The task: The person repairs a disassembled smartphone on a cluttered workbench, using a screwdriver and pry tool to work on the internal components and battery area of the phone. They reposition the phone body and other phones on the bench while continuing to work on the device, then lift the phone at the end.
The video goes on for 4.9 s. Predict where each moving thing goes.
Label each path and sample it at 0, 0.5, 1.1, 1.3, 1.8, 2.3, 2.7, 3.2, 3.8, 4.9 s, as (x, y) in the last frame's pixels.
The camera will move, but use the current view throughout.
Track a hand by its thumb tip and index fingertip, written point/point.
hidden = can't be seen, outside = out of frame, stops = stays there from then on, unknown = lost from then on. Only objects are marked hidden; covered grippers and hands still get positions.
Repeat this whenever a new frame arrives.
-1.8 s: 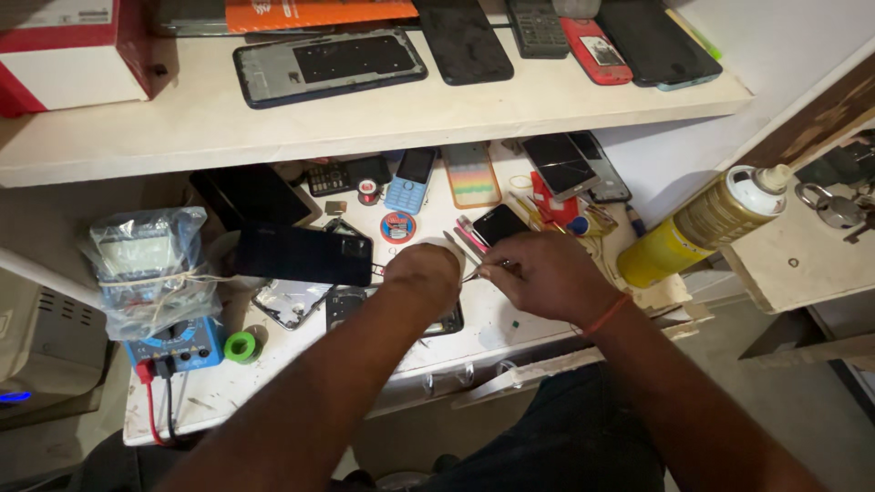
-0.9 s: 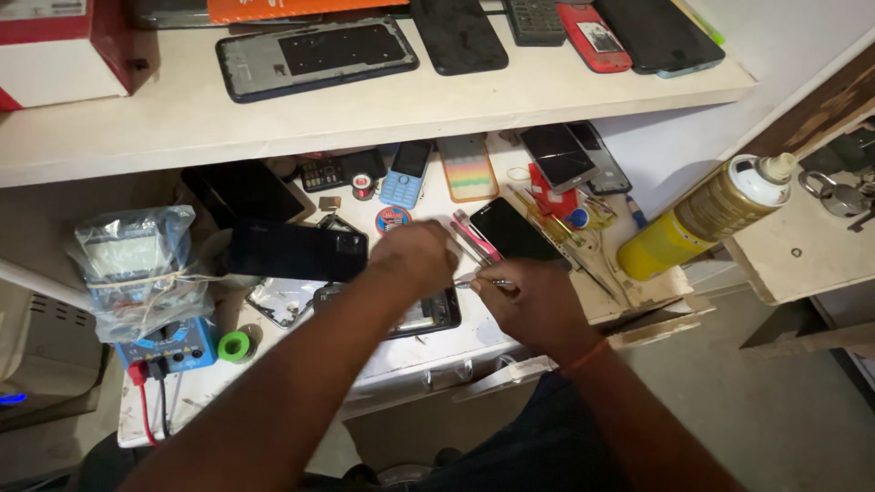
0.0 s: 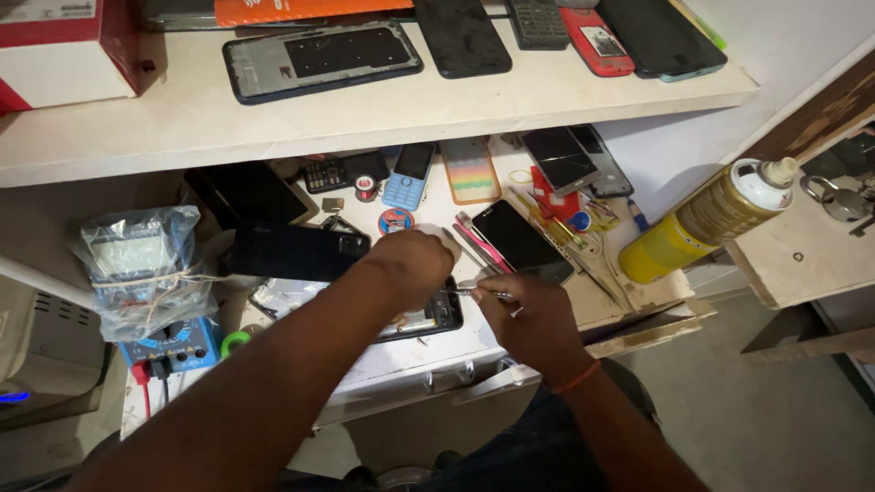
small silver screwdriver: (489, 292) (488, 289) (493, 283) (492, 288) (491, 294) (479, 284) (475, 278) (466, 280) (467, 274) (482, 267)
left hand: (421, 280)/(436, 269) (430, 286)/(432, 275) (435, 264)/(417, 259) (440, 242)/(416, 238) (425, 265)/(415, 256) (412, 323)/(401, 288) (414, 323)/(403, 286) (408, 318)/(404, 284) (422, 327)/(425, 322) (420, 268)/(428, 258)
right hand: (476, 295)/(480, 287) (475, 292)/(481, 282) (484, 287)/(489, 275) (486, 289)/(488, 276) (489, 295)/(487, 283) (480, 286)/(480, 281) (477, 281)/(479, 278) (475, 280)/(474, 279) (471, 280)/(474, 276) (485, 275)/(482, 265)

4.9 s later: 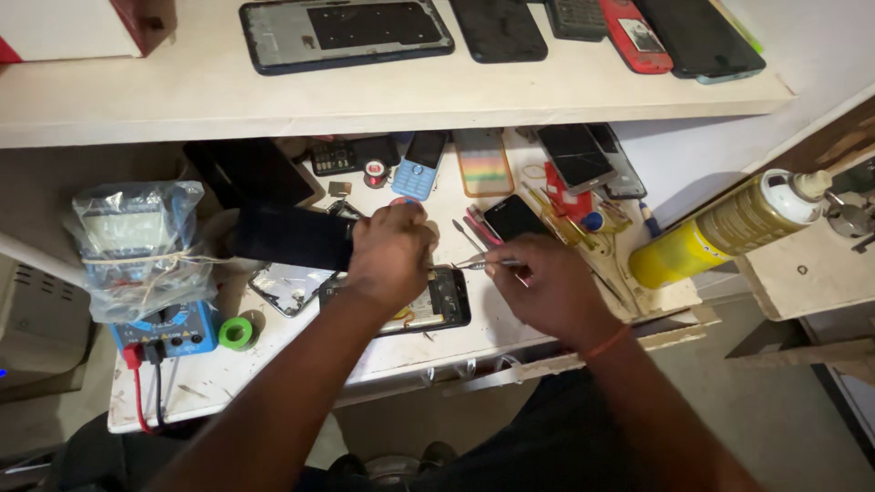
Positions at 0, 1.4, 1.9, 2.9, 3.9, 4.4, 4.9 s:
small silver screwdriver: (488, 262) (460, 256) (457, 256) (457, 257) (461, 247) stops
left hand: (422, 259)/(431, 249) (413, 296)/(418, 274) (412, 296)/(414, 276) (413, 296)/(416, 274) (413, 293)/(417, 272) stops
right hand: (491, 270)/(488, 260) (466, 251)/(494, 249) (458, 266)/(477, 252) (462, 265)/(479, 253) (459, 257)/(456, 232) (466, 266)/(442, 239) (470, 257)/(442, 239)

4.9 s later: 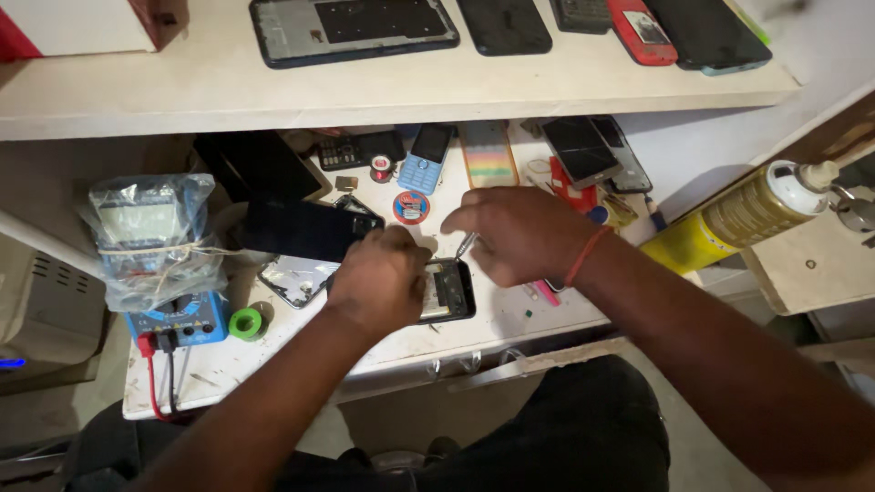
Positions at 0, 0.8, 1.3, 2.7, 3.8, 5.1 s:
small silver screwdriver: (466, 245) (460, 251) (464, 251) (465, 249) (462, 254) (503, 263)
left hand: (418, 284)/(426, 265) (431, 274)/(438, 254) (438, 275)/(444, 265) (437, 275)/(446, 265) (438, 271)/(448, 263) (442, 269)/(446, 247)
right hand: (475, 251)/(448, 234) (467, 252)/(477, 248) (474, 248)/(478, 247) (461, 266)/(459, 240) (474, 252)/(488, 250) (502, 269)/(505, 258)

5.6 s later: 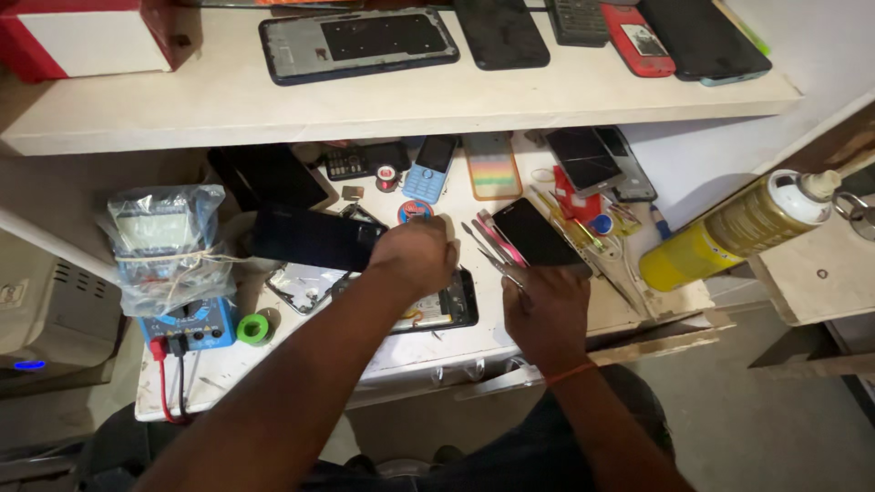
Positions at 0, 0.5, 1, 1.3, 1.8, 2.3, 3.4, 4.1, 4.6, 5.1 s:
small silver screwdriver: (505, 272) (538, 291) (483, 300) (457, 299) (444, 300) (431, 301) (417, 295) (415, 299) (412, 303) (421, 307)
left hand: (456, 246)/(438, 239) (345, 348)/(325, 325) (385, 343)/(374, 322) (392, 342)/(377, 318) (396, 341)/(371, 314) (397, 340)/(372, 314) stops
right hand: (506, 286)/(508, 272) (521, 295)/(532, 283) (473, 307)/(488, 275) (450, 309)/(469, 258) (439, 310)/(449, 271) (423, 311)/(427, 275) (416, 312)/(409, 254) (418, 312)/(412, 290) (414, 312)/(411, 306) (423, 304)/(466, 301)

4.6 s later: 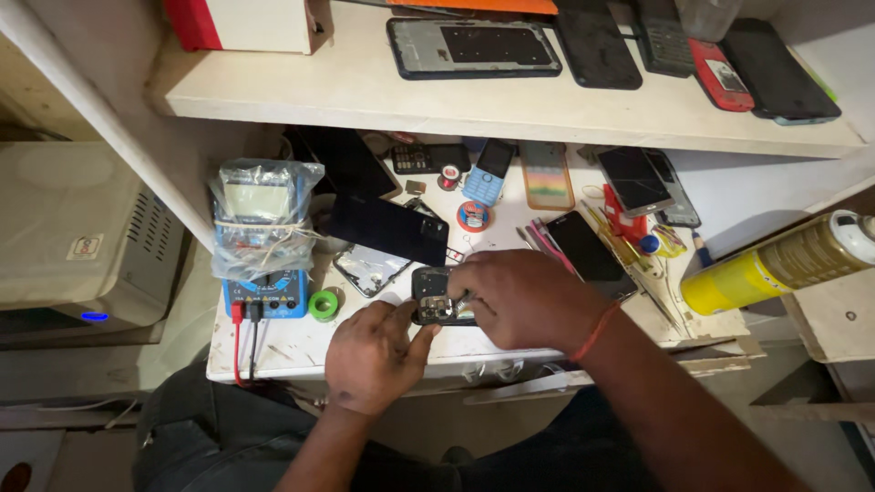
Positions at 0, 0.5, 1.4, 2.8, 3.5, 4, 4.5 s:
right hand: (464, 308)/(459, 302) (466, 302)/(505, 304) (475, 309)/(485, 305) (458, 308)/(463, 306) (447, 306)/(485, 304) (450, 305)/(494, 301) (438, 307)/(458, 301)

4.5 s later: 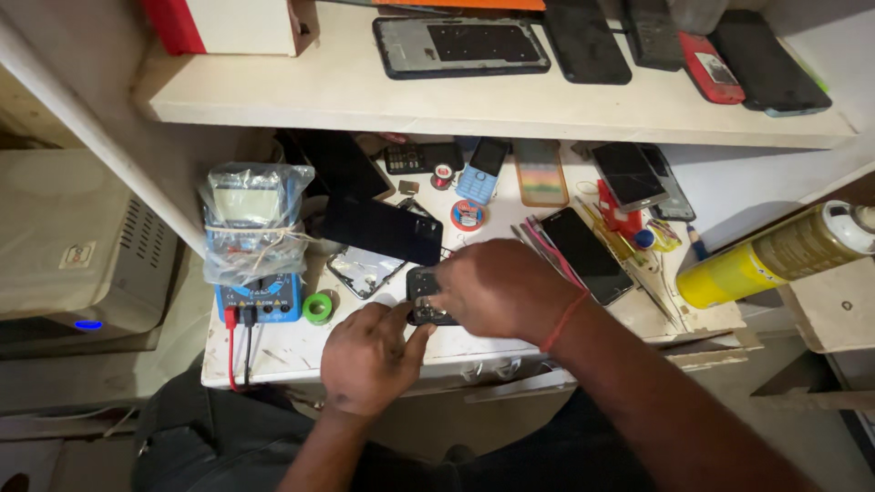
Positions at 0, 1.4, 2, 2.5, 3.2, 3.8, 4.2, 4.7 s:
small silver screwdriver: hidden (446, 274) (447, 283) (451, 282) (453, 283) (457, 282) (462, 285) (453, 286)
left hand: (427, 329)/(409, 306) (421, 324)/(399, 316) (423, 327)/(398, 324) (424, 327)/(402, 318) (427, 328)/(405, 305) (432, 327)/(408, 296) (435, 327)/(409, 298) (426, 325)/(408, 303)
right hand: (435, 307)/(454, 300) (435, 299)/(440, 265) (434, 298)/(447, 251) (447, 299)/(449, 247) (443, 298)/(455, 244) (451, 295)/(460, 243) (456, 295)/(470, 247) (443, 297)/(455, 251)

